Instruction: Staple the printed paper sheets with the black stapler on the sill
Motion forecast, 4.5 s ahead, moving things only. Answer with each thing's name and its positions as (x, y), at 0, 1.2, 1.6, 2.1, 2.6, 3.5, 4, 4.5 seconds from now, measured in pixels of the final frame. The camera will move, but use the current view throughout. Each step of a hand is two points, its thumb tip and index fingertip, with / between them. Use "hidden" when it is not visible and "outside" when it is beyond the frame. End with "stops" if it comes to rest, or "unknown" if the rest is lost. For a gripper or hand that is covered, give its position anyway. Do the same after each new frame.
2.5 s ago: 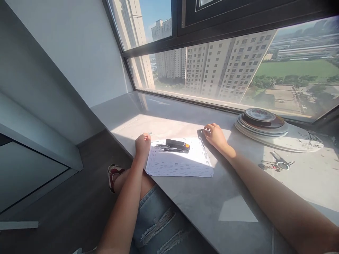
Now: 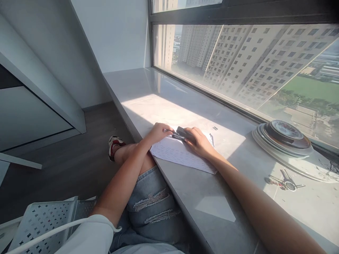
left hand: (172, 133)/(174, 132) (172, 131)/(173, 130) (171, 132)/(173, 131) (170, 132)/(172, 132) (168, 131)/(169, 131) (165, 126)/(164, 129) (170, 130)/(170, 129) (175, 133)/(175, 124)

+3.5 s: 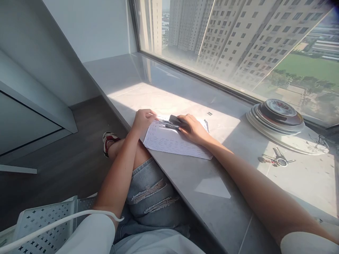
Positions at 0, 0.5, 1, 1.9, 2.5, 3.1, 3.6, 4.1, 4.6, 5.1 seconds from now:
black stapler: (176, 123) (177, 123) (176, 123) (181, 125) (210, 128) (191, 125) stops
printed paper sheets: (176, 139) (176, 139) (176, 139) (181, 141) (206, 142) (189, 140) stops
left hand: (156, 116)/(156, 119) (162, 120)/(162, 118) (167, 123)/(167, 113) (154, 116)/(154, 116) (152, 117)/(153, 116) (140, 111)/(141, 110) (134, 111)/(134, 111) (141, 113)/(142, 113) (149, 113)/(150, 115) (172, 105)/(175, 107)
right hand: (179, 128)/(175, 119) (179, 128)/(176, 119) (179, 128)/(175, 119) (183, 130)/(183, 125) (215, 120)/(212, 119) (185, 122)/(182, 112) (156, 116)/(154, 111) (187, 118)/(185, 115) (189, 116)/(186, 113) unknown

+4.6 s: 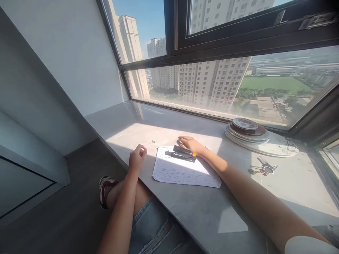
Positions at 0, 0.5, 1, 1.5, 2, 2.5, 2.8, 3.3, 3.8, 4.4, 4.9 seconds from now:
left hand: (145, 150)/(146, 151) (163, 139)/(166, 140) (165, 146)/(170, 148) (166, 146)/(168, 149) (165, 148)/(169, 151) (160, 141)/(168, 146) (158, 139)/(168, 144) (163, 140)/(168, 141) (172, 145)/(174, 145) (173, 145)/(173, 149) (180, 154)/(179, 152)

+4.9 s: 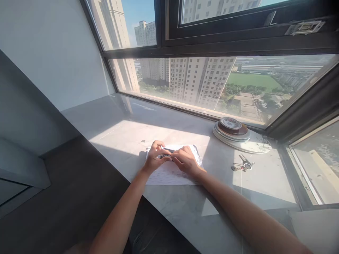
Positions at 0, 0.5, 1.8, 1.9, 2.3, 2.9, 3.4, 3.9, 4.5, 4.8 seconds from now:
left hand: (171, 158)/(170, 155) (145, 141)/(149, 139) (145, 148)/(147, 148) (146, 149)/(147, 149) (153, 154)/(152, 150) (152, 154)/(153, 151) (158, 153)/(160, 152) (158, 154)/(160, 153) (166, 165)/(166, 148) (150, 156)/(152, 148)
right hand: (174, 157)/(171, 158) (197, 141)/(195, 143) (174, 162)/(170, 150) (174, 161)/(170, 149) (175, 161)/(170, 150) (175, 161)/(170, 153) (175, 161)/(172, 155) stops

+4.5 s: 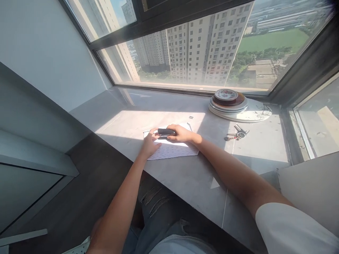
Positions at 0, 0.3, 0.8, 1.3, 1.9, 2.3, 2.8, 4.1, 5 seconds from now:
black stapler: (166, 133) (166, 133) (167, 133) (166, 133) (166, 133) (189, 129) (195, 129) (174, 134) (186, 122)
printed paper sheets: (171, 144) (171, 144) (171, 144) (171, 144) (171, 144) (188, 140) (169, 144) stops
left hand: (160, 143)/(158, 128) (146, 138)/(147, 131) (145, 138)/(145, 131) (145, 138)/(145, 131) (145, 138)/(146, 132) (144, 137)/(147, 134) (144, 136)/(147, 134) (148, 139)/(149, 136) (146, 142)/(153, 137)
right hand: (168, 138)/(168, 135) (166, 138)/(166, 135) (165, 138)/(168, 135) (164, 136)/(163, 127) (165, 137)/(169, 135) (186, 134)/(189, 130) (186, 124)/(182, 119) (166, 127)/(166, 123) (182, 122)/(183, 119)

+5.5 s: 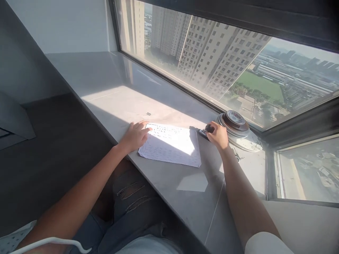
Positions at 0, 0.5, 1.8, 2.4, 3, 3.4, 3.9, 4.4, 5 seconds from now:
black stapler: (208, 131) (206, 136) (202, 133) (201, 133) (199, 132) (202, 131) (207, 132) (209, 132) (210, 127)
left hand: (147, 135)/(153, 131) (193, 145)/(200, 144) (190, 145)/(197, 143) (190, 144)/(196, 143) (189, 145)/(194, 144) (190, 145)/(192, 144) (189, 144)/(196, 138) (189, 141)/(193, 140) (188, 143)/(195, 140)
right hand: (206, 132)/(205, 129) (209, 124)/(203, 133) (203, 125)/(203, 133) (200, 127)/(201, 134) (198, 127)/(197, 132) (197, 129)/(196, 133) (208, 123)/(209, 132) (221, 121)/(215, 131) (206, 126)/(211, 126)

